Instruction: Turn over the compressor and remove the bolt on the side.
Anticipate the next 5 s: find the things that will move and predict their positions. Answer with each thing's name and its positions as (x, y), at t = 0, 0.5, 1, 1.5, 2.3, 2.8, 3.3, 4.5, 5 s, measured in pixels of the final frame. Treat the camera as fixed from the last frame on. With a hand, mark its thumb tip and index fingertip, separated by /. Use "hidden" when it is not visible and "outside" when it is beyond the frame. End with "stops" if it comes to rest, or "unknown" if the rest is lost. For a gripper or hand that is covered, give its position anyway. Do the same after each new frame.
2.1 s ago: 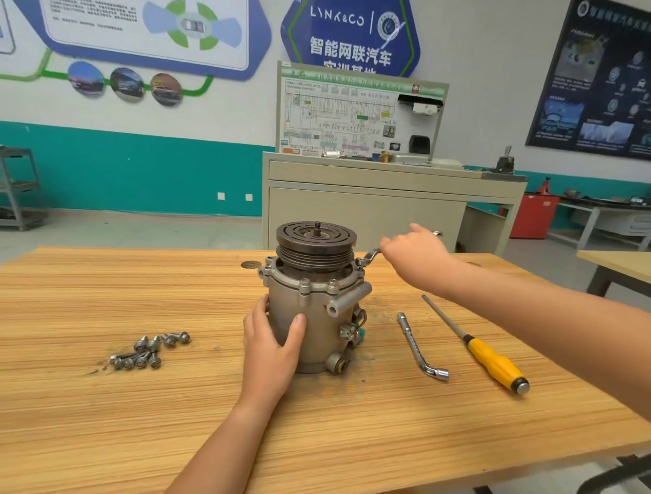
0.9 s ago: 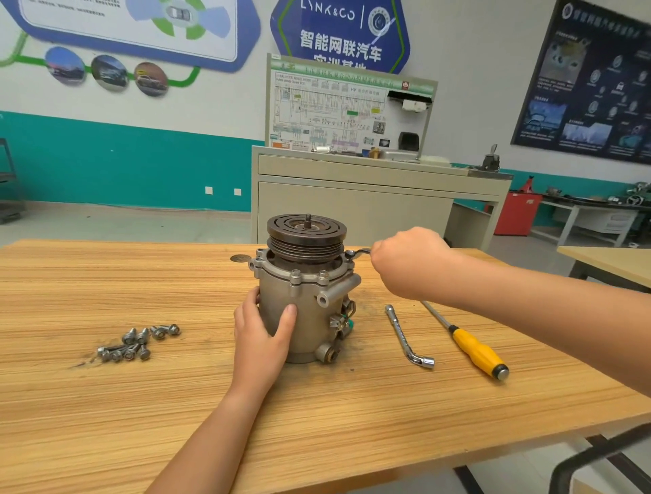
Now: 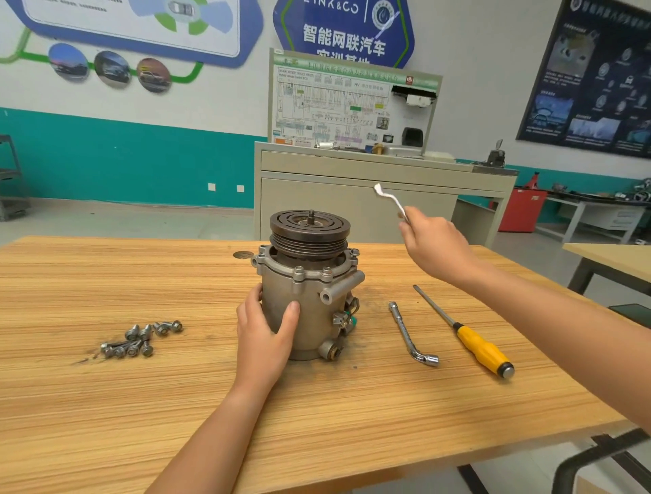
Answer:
silver offset ring wrench: (404, 213) (408, 263) (402, 248) (405, 250) (387, 217) (400, 258) (414, 246) (414, 238) (409, 246)
right hand: (399, 220)/(400, 219) (399, 262)/(394, 260) (397, 246)/(385, 248) (402, 252)/(384, 244) (395, 216)/(384, 212) (409, 262)/(387, 248) (392, 248)/(387, 242) (406, 239)/(394, 237) (397, 251)/(392, 245)

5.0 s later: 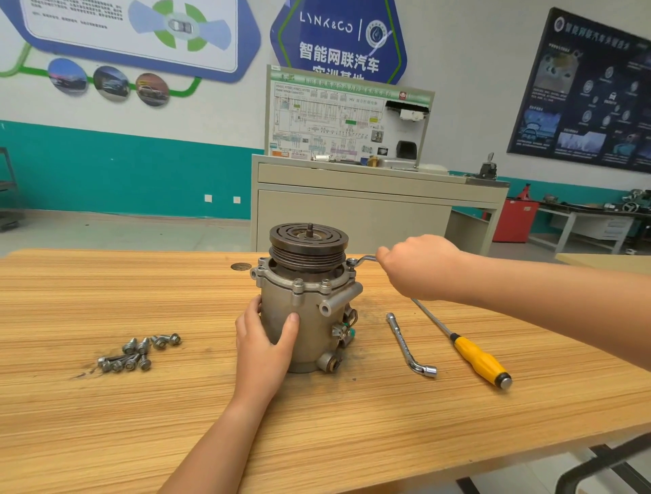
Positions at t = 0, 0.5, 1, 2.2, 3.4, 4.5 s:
silver offset ring wrench: (406, 259) (383, 251) (385, 227) (406, 262) (413, 265) (395, 235)
right hand: (394, 263)/(389, 257) (394, 248)/(379, 245) (388, 237)/(387, 235) (398, 264)/(392, 264) (394, 263)/(383, 263) (387, 238)/(388, 237)

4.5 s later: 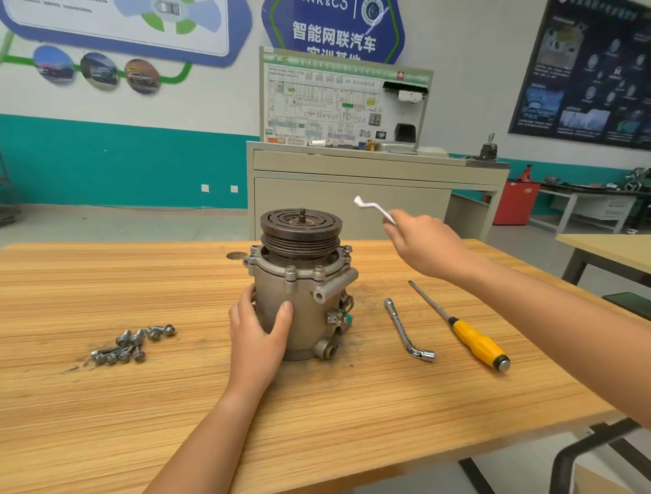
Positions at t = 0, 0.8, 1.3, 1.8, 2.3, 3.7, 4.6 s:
silver offset ring wrench: (391, 218) (402, 247) (367, 229) (391, 235) (407, 247) (396, 246) (395, 248)
right hand: (383, 222)/(383, 221) (383, 253)/(383, 252) (374, 227)/(362, 229) (383, 236)/(379, 228) (382, 244)/(374, 244) (395, 241)/(381, 240) (385, 242)/(376, 233)

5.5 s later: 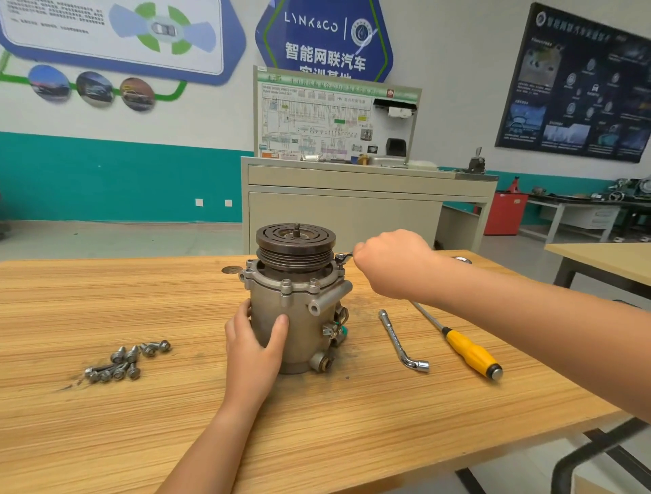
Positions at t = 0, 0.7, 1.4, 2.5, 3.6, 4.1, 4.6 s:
silver offset ring wrench: (397, 258) (397, 257) (395, 256) (366, 243) (387, 257) (362, 240) (381, 240)
right hand: (373, 258)/(363, 260) (368, 261)/(366, 262) (373, 259)/(369, 261) (371, 240)/(356, 242) (366, 260)/(367, 266) (370, 236)/(356, 240) (372, 239)/(375, 242)

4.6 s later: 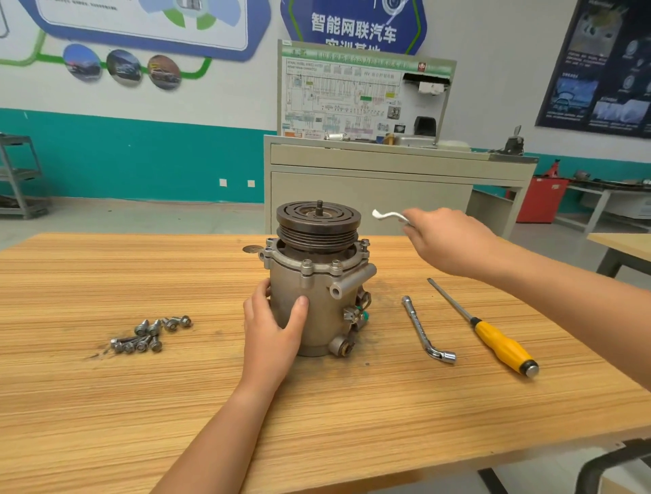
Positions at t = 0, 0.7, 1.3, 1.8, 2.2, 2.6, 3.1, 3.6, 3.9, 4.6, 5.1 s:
silver offset ring wrench: (410, 221) (409, 238) (410, 225) (401, 193) (406, 245) (412, 236) (409, 244) (386, 230) (397, 213) (435, 237) (424, 225)
right hand: (401, 220)/(403, 223) (399, 239)/(392, 240) (411, 221)/(395, 219) (410, 201)/(400, 191) (406, 245)/(392, 236) (409, 233)/(390, 230) (414, 241)/(388, 230) (397, 225)/(382, 225) (394, 212)/(393, 210) (415, 232)/(397, 231) (415, 222)/(389, 217)

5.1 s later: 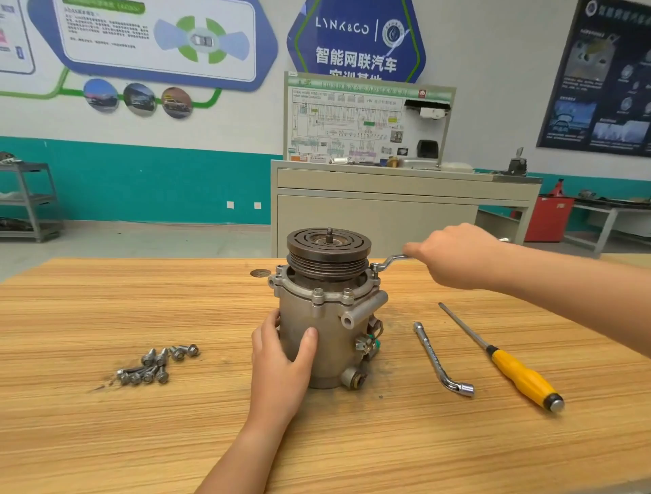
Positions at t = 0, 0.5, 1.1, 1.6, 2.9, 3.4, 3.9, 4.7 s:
silver offset ring wrench: (434, 252) (438, 247) (415, 313) (412, 313) (408, 313) (417, 312) stops
short steel bolt: (374, 269) (376, 270) (376, 270) (376, 266) (168, 380) (174, 374) (180, 368) (180, 368)
left hand: (310, 328)/(281, 301) (308, 327)/(273, 296) (386, 242)/(393, 237) (382, 265)/(381, 264) (185, 374)/(177, 370) (209, 340)/(198, 322) (273, 266)/(288, 256) (273, 270)/(283, 262)
right hand: (425, 248)/(398, 243) (428, 241)/(425, 227) (396, 330)/(392, 339) (396, 330)/(391, 338) (398, 335)/(389, 335) (403, 336)/(397, 332) (398, 333)/(392, 332) (404, 328)/(392, 334)

